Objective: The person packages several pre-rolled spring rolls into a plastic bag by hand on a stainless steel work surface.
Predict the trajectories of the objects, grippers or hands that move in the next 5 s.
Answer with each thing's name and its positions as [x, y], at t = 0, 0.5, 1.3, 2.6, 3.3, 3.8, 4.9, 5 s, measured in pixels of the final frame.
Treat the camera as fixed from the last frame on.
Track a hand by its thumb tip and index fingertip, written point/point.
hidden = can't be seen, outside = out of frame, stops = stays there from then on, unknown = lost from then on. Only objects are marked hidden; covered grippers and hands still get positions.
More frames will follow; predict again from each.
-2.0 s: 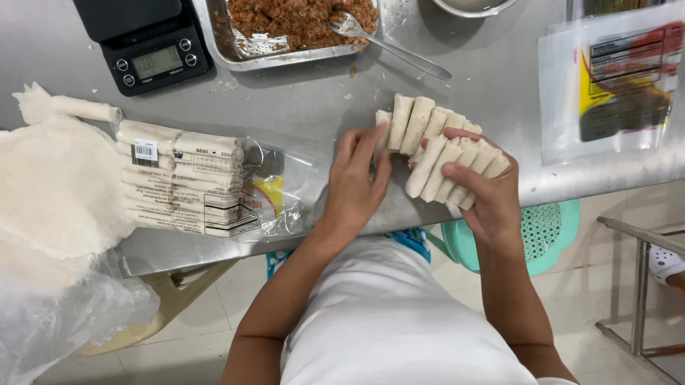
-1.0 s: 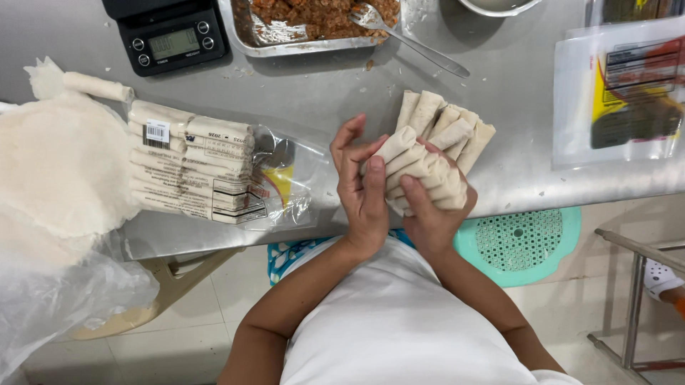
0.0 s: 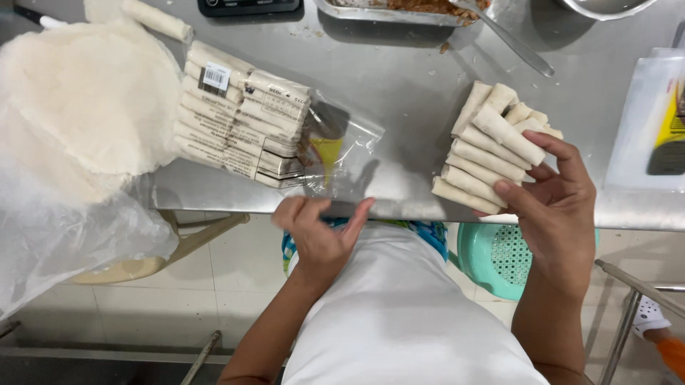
clear printed plastic bag of spring rolls: [270, 126] [269, 124] [270, 131] [277, 120] [279, 117] [282, 115] stops
bunch of spring rolls: [487, 163] [376, 223] [326, 139] [326, 143] [328, 140] stops
pair of spring rolls: [499, 127] [499, 127] [499, 127] [499, 127] [499, 127] [499, 127] [473, 153] [470, 154]
left hand: [367, 197]/[327, 197] [335, 223]/[336, 222] [355, 176]/[349, 161] [271, 108]/[239, 69] [272, 109]/[242, 68] [269, 106]/[253, 62] [462, 159]/[466, 122] [458, 161]/[461, 125]
right hand: [497, 186]/[525, 138] [395, 222]/[385, 180] [339, 167]/[348, 118] [328, 177]/[304, 176] [338, 176]/[311, 175] [400, 170]/[395, 156] [477, 161]/[506, 131] [474, 158]/[501, 129]

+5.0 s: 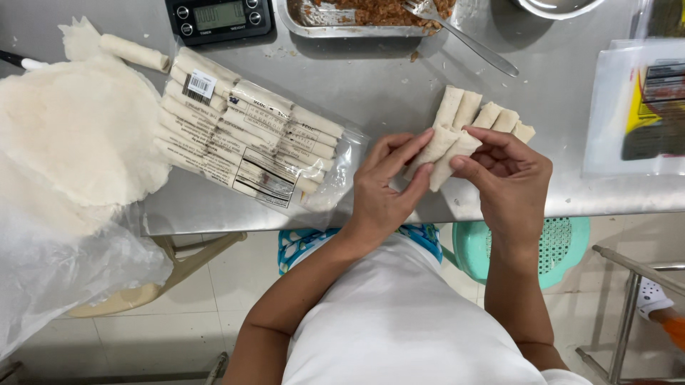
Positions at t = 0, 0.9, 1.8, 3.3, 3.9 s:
clear printed plastic bag of spring rolls: [257, 136] [241, 138] [231, 146] [241, 142] [241, 137]
pair of spring rolls: [444, 155] [358, 201] [309, 211] [290, 207] [287, 197]
left hand: [430, 164]/[427, 129] [321, 217]/[318, 201] [316, 226]/[312, 225] [241, 147]/[197, 113] [319, 206]/[322, 193]
right hand: [447, 159]/[470, 129] [375, 205]/[368, 183] [324, 212]/[320, 193] [307, 199]/[282, 199] [318, 202]/[317, 200]

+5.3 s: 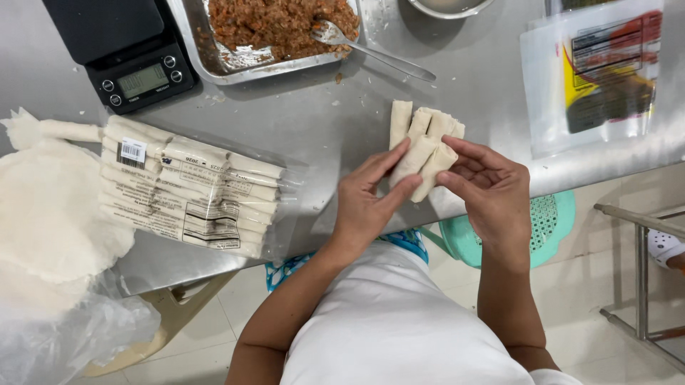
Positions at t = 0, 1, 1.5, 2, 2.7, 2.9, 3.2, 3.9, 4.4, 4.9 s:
bunch of spring rolls: [425, 164] [456, 171] [469, 177] [463, 174] [484, 171] [476, 166] [480, 174] [437, 172] [361, 186] [381, 192]
left hand: [421, 181]/[407, 140] [395, 146]/[392, 112] [402, 156]/[405, 133] [439, 180]/[435, 145] [436, 152]/[434, 117] [440, 163]/[440, 136] [433, 153]/[434, 135] [404, 165]/[402, 136] [359, 188]/[336, 152] [292, 221]/[272, 211]
right hand: [440, 178]/[453, 141] [442, 149]/[436, 131] [449, 164]/[453, 134] [448, 162]/[454, 137] [470, 155]/[479, 142] [461, 150]/[475, 150] [462, 167]/[477, 140] [426, 168]/[436, 146] [381, 208]/[398, 151] [386, 215]/[395, 161]

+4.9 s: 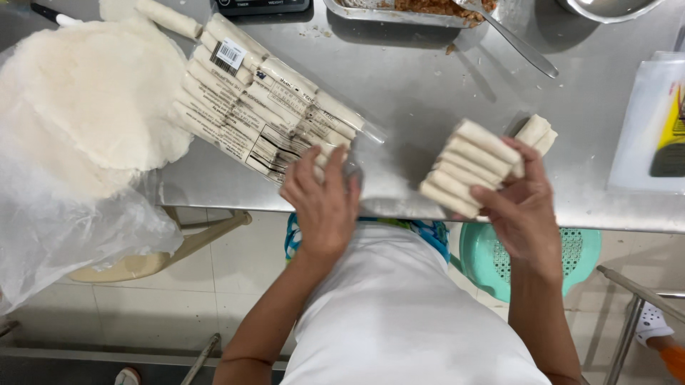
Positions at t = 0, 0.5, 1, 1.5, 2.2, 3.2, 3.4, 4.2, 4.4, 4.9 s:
bunch of spring rolls: [471, 169] [371, 164] [348, 139] [347, 130] [334, 124] stops
pair of spring rolls: [535, 137] [535, 137] [535, 137] [535, 137] [529, 145] [422, 183] [388, 191] [353, 189] [354, 192] [345, 192]
left hand: [361, 175]/[348, 157] [361, 159]/[359, 148] [370, 149]/[372, 140] [371, 159]/[348, 99] [526, 153]/[534, 118] [398, 201]/[414, 179] [346, 190]/[341, 169] [338, 209]/[331, 216] [337, 214]/[334, 213] [336, 213]/[339, 208]
right hand: [466, 193]/[491, 143] [377, 192]/[399, 151] [365, 167]/[379, 130] [351, 164]/[370, 113] [534, 152]/[558, 135] [441, 198]/[433, 172] [406, 194]/[394, 175] [358, 196]/[362, 175] [351, 197]/[354, 170] [341, 209]/[347, 182]

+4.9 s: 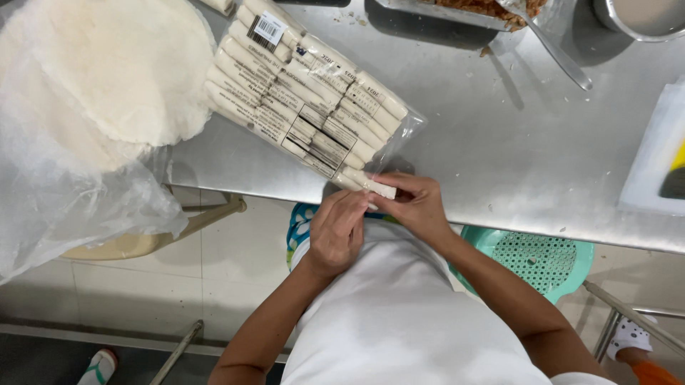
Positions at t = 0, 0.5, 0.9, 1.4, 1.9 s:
left hand: [365, 206]/[371, 201] [369, 195]/[371, 185] [366, 198]/[367, 191] [355, 189]/[346, 179] [354, 184]/[355, 175]
right hand: [363, 203]/[371, 175] [388, 203]/[382, 157] [383, 205]/[376, 172] [375, 161]/[357, 159] [378, 164]/[382, 172]

